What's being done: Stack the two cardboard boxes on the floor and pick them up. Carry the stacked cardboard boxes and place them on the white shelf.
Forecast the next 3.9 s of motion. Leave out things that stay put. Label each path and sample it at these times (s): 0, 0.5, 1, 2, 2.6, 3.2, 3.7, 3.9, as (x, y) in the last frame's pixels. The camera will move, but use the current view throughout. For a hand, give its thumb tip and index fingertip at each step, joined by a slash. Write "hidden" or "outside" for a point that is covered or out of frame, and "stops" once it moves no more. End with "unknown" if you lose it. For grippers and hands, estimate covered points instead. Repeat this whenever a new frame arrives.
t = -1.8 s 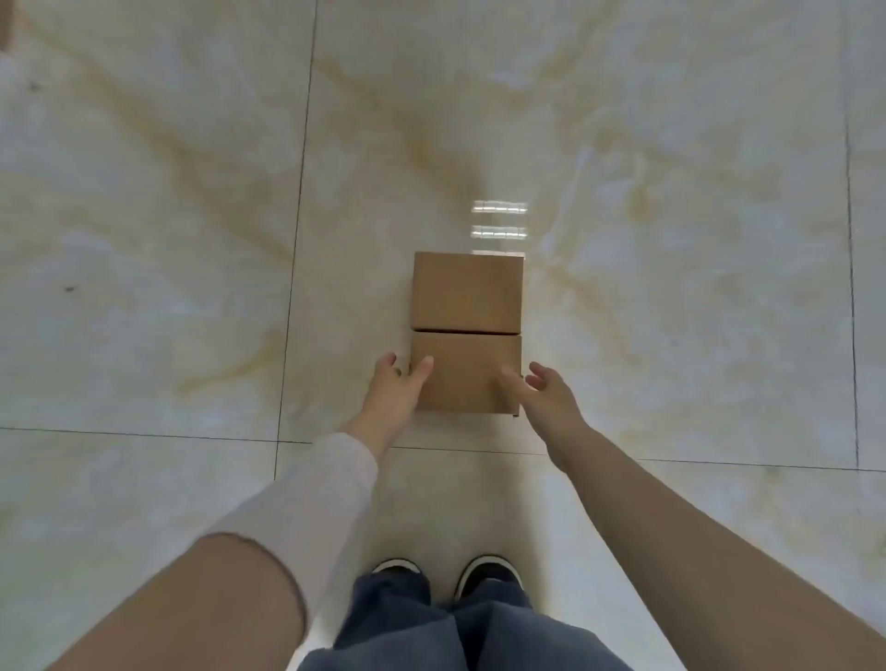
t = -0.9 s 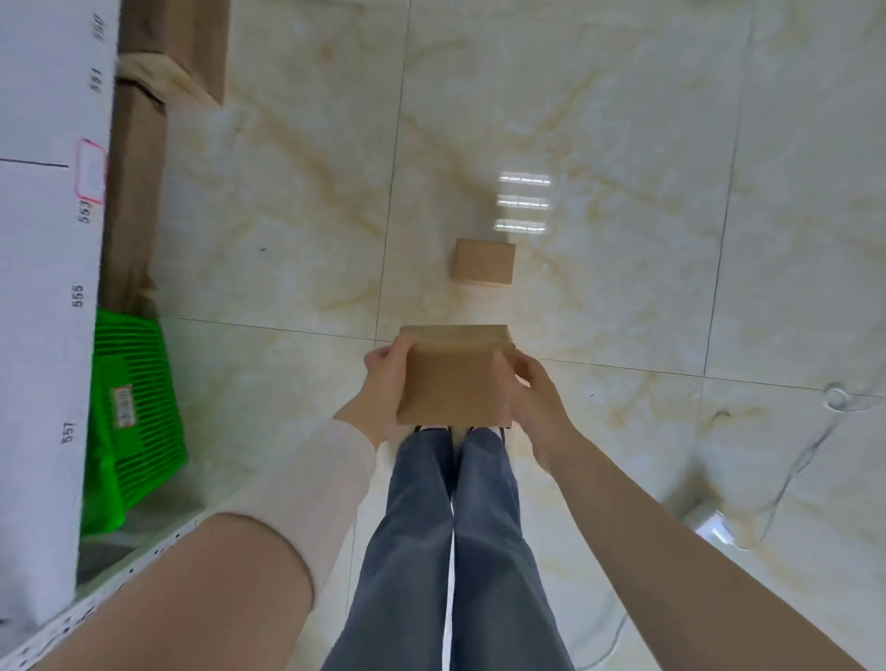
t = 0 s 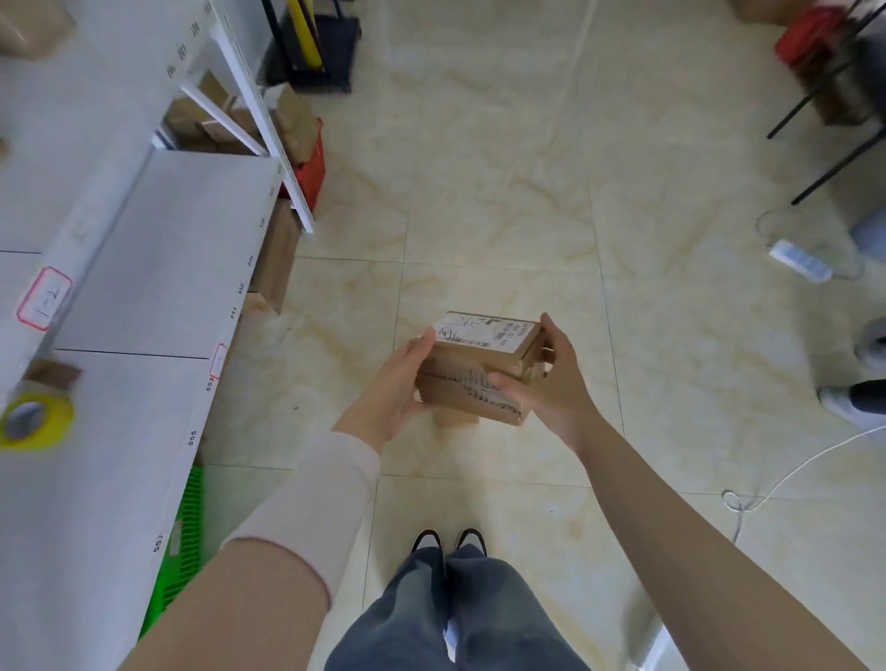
small cardboard box with shipping label: (480, 365) (478, 348) (488, 408) (502, 318) (531, 319) (702, 223) (683, 80) (640, 8)
left hand: (436, 330)/(447, 338) (444, 345)/(436, 322) (486, 404)/(489, 364) (464, 320)/(459, 294) (493, 316)/(489, 295) (694, 197)/(670, 208) (668, 61)/(651, 78) outside/(614, 9)
right hand: (487, 379)/(538, 317) (502, 365)/(531, 339) (508, 388)/(495, 335) (541, 316)/(528, 299) (576, 320)/(552, 305) (743, 222)/(717, 224) (716, 69)/(691, 82) outside/(650, 13)

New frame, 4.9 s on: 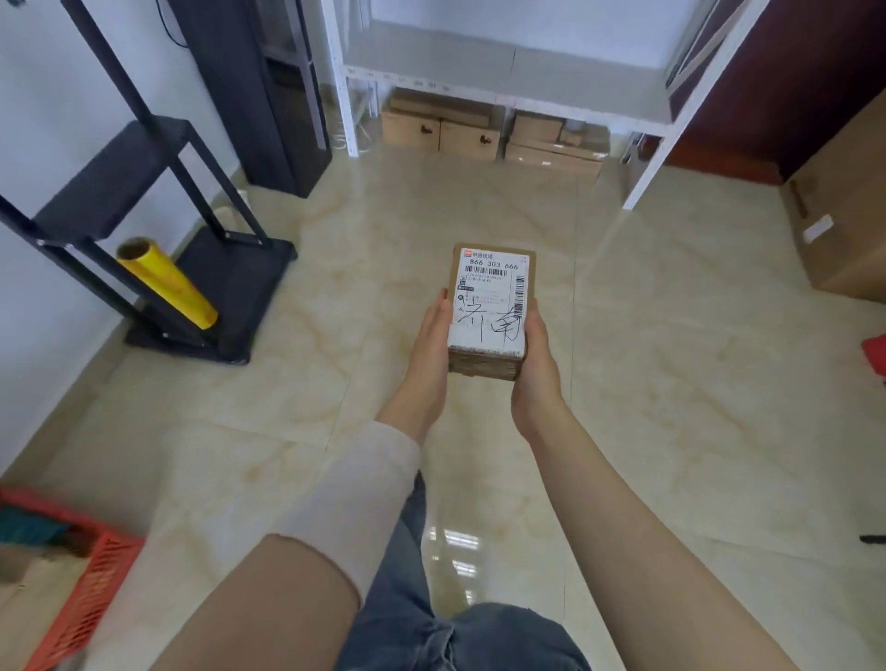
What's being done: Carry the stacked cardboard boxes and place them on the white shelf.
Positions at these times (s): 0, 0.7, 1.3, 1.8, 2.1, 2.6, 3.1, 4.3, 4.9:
small cardboard box with shipping label: (490, 310) (425, 59) outside outside outside outside outside outside outside
left hand: (452, 301)/(454, 294) (396, 39)/(403, 54) outside outside outside outside outside outside outside
right hand: (523, 310)/(514, 301) (440, 37)/(443, 60) outside outside outside outside outside outside outside

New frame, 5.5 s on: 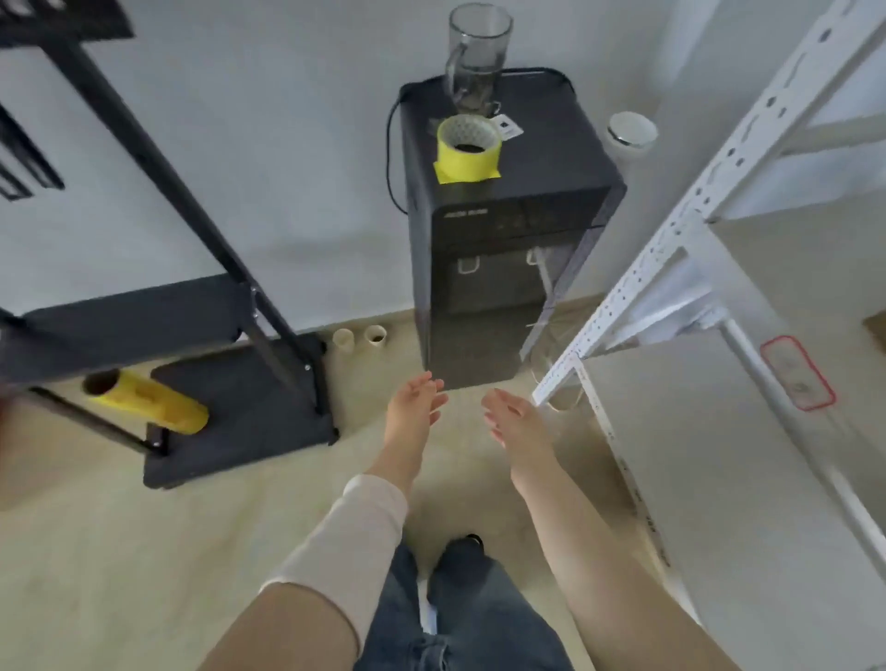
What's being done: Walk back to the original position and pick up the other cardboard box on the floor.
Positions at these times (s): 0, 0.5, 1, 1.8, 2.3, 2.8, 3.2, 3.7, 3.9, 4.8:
left hand: (431, 387)/(431, 377) outside outside unknown
right hand: (483, 397)/(485, 395) outside outside unknown

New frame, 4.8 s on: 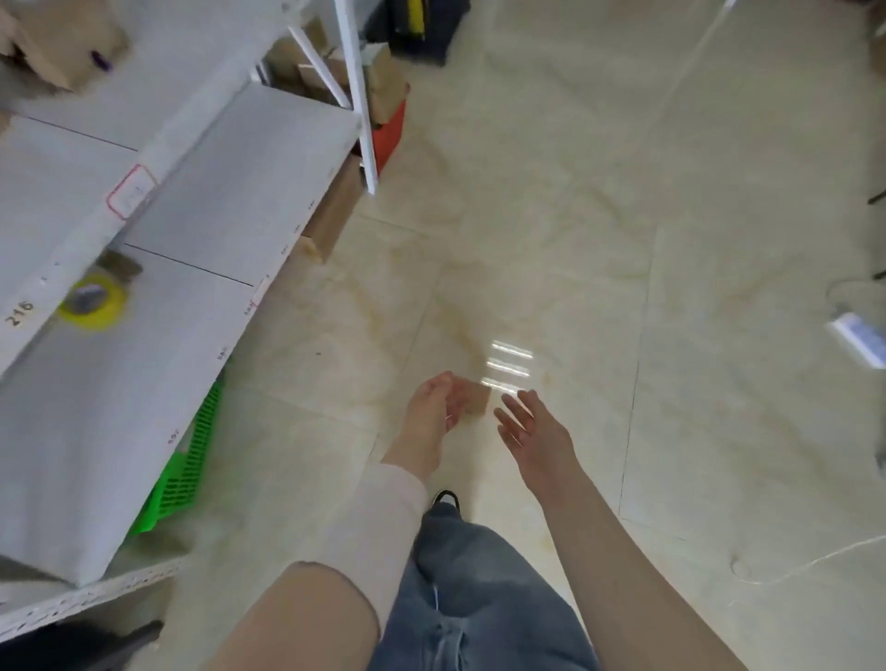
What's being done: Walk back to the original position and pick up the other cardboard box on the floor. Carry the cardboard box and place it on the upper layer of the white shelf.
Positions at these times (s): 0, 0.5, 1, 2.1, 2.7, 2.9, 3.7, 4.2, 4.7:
small cardboard box with shipping label: (472, 398) (472, 398) (472, 398) (485, 353) (520, 273) (522, 265) (528, 285) (517, 249) (532, 232)
left hand: (449, 379)/(463, 381) (467, 362)/(468, 366) (458, 386)/(448, 383) (467, 327)/(456, 331) (495, 221)/(500, 240) (495, 220)/(497, 241) (507, 250)/(521, 218) (505, 238)/(486, 221) (499, 223)/(497, 206)
right hand: (523, 393)/(508, 396) (528, 383)/(522, 388) (489, 395)/(497, 401) (509, 364)/(507, 368) (553, 276)/(578, 266) (530, 288)/(590, 244) (561, 254)/(544, 225) (525, 257)/(543, 241) (563, 237)/(557, 239)

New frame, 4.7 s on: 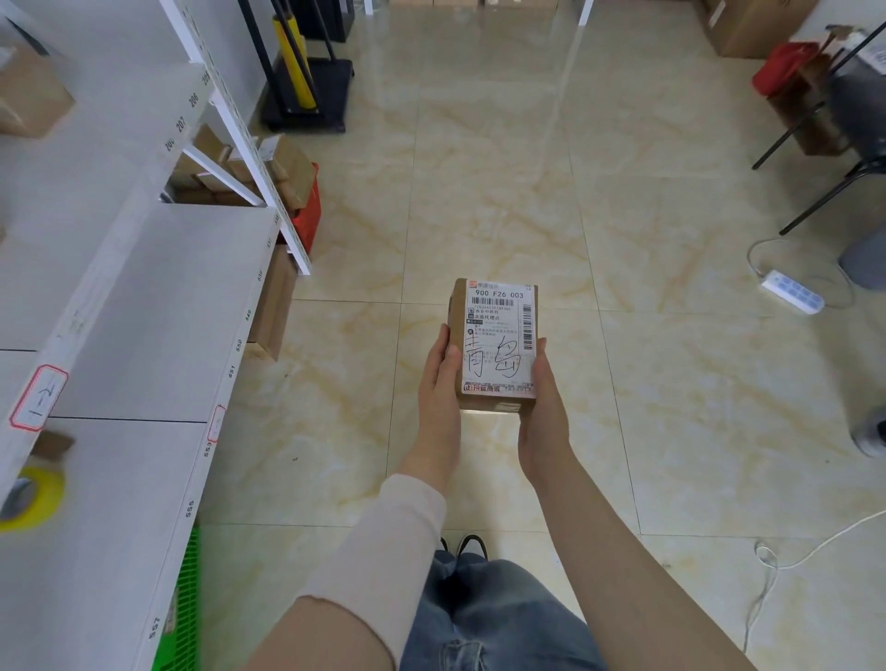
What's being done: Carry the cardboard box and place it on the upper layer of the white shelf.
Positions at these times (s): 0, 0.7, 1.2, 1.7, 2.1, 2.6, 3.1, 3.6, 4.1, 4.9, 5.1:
small cardboard box with shipping label: (494, 344) (494, 345) (516, 329) (496, 201) (483, 62) outside outside outside outside outside outside
left hand: (460, 348)/(451, 323) (460, 343)/(454, 324) (488, 321)/(481, 308) (474, 186)/(469, 188) (464, 36)/(461, 50) outside outside outside outside outside outside
right hand: (528, 350)/(519, 337) (535, 350)/(525, 334) (555, 332)/(544, 319) (527, 192)/(520, 195) (506, 46)/(500, 57) outside outside outside outside outside outside

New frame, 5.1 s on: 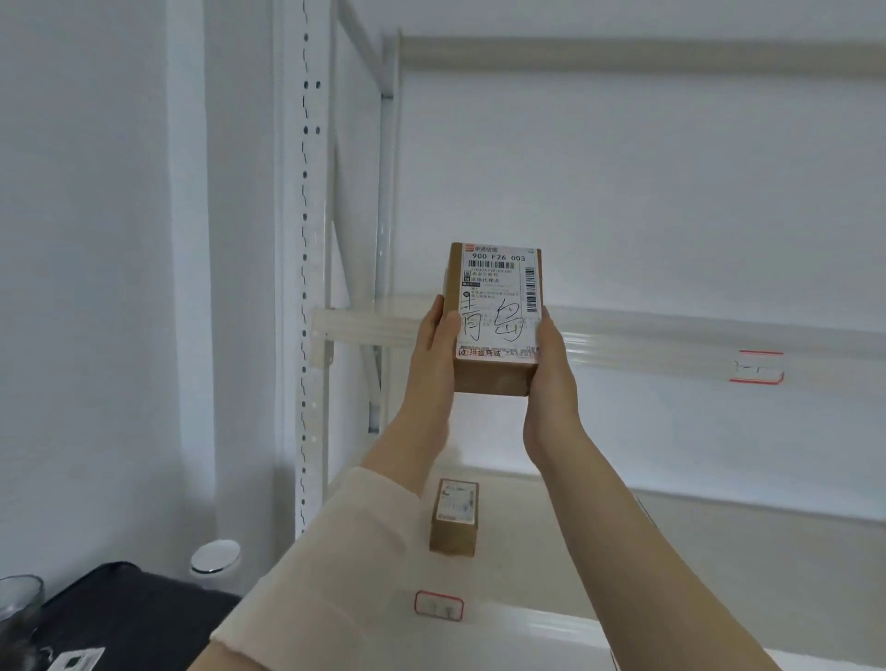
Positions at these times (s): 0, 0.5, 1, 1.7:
small cardboard box with shipping label: (496, 318) (482, 264) (474, 297) (473, 295)
left hand: (457, 313)/(450, 295) (466, 237)/(461, 245) (467, 277)/(449, 274) (467, 296)/(458, 289)
right hand: (536, 315)/(524, 306) (516, 247)/(498, 252) (478, 266)/(474, 287) (477, 297)/(482, 294)

